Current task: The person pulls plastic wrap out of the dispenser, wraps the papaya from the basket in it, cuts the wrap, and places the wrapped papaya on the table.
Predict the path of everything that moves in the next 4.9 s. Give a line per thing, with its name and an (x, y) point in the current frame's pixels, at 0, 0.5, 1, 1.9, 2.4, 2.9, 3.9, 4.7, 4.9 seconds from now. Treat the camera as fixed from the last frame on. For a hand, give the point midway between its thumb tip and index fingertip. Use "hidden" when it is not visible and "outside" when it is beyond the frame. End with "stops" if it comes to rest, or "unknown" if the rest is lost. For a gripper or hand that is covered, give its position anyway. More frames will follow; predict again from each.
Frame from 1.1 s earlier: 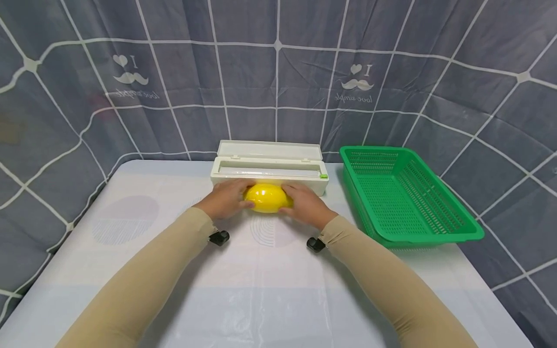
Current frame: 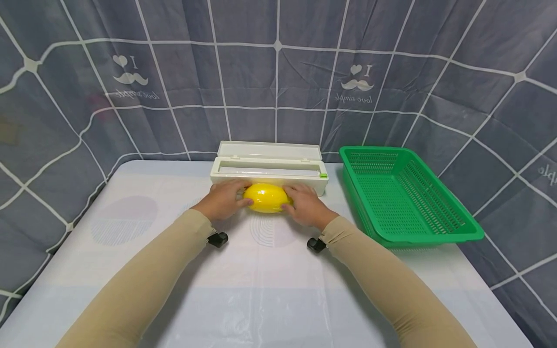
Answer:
left hand: (250, 193) (250, 193) (248, 193) (246, 191) (243, 187) (244, 177) (295, 168) (323, 176) (320, 176)

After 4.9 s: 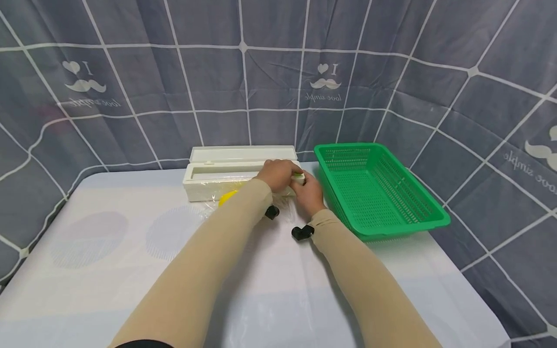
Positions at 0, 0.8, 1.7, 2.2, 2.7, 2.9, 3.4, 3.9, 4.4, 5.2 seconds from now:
small green cutter slider: (299, 176) hidden (285, 176) hidden hidden hidden hidden (217, 176) (200, 177) (194, 179)
left hand: (295, 176) (292, 175) (283, 175) (265, 174) (254, 174) (247, 174) (239, 176) (213, 177) (197, 178) (191, 179)

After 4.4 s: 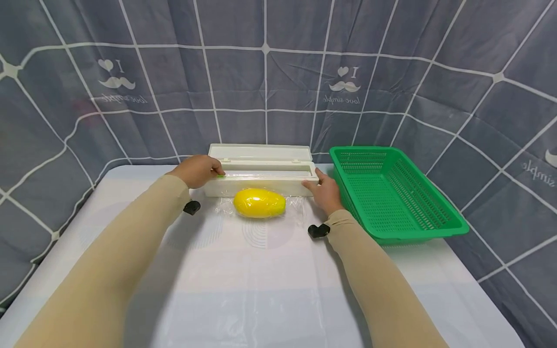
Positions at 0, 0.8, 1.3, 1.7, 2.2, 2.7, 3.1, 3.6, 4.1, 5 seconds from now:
clear plastic wrap sheet: (260, 196) (260, 196) (260, 196) (260, 196) (260, 196) (260, 196) (250, 200) (248, 201) (245, 205) (250, 211)
small green cutter slider: (220, 176) (215, 178) (214, 177) (207, 177) hidden hidden hidden hidden hidden (203, 174)
left hand: (216, 177) (211, 177) (210, 178) (202, 178) (206, 177) (211, 180) (209, 179) (209, 179) (207, 185) (223, 185)
right hand: (308, 174) (308, 174) (308, 175) (308, 175) (308, 174) (306, 173) (299, 176) (300, 177) (298, 182) (300, 191)

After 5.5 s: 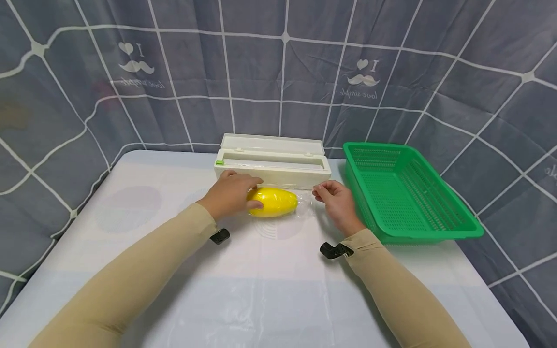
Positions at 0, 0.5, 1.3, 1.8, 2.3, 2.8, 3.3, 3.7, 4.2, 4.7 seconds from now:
clear plastic wrap sheet: (278, 201) (277, 202) (273, 203) (272, 205) (272, 205) (272, 206) stops
left hand: (260, 196) (256, 203) (254, 206) (256, 204) (255, 206) (254, 210) (259, 200) stops
right hand: (314, 188) (318, 188) (289, 195) (286, 208) (287, 213) (285, 206) (282, 206) (280, 204) (278, 201) (283, 206)

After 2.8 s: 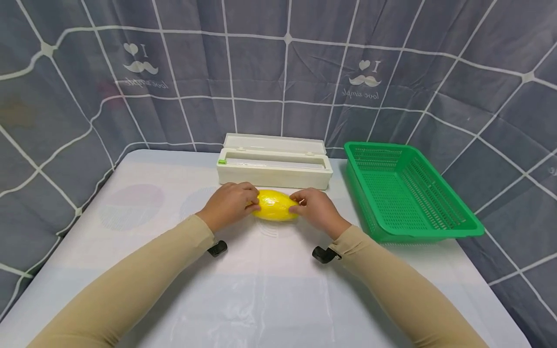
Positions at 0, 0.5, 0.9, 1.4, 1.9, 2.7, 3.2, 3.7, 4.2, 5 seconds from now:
clear plastic wrap sheet: (274, 205) (275, 207) (274, 207) (272, 209) (274, 209) (272, 209) (272, 211) (268, 217) stops
left hand: (256, 208) (262, 199) (261, 201) (262, 202) (263, 202) (260, 210) (260, 217) (255, 214) (251, 231) (246, 253)
right hand: (287, 205) (284, 205) (282, 203) (280, 200) (285, 205) (283, 202) (276, 210) (271, 210) (271, 209) unknown

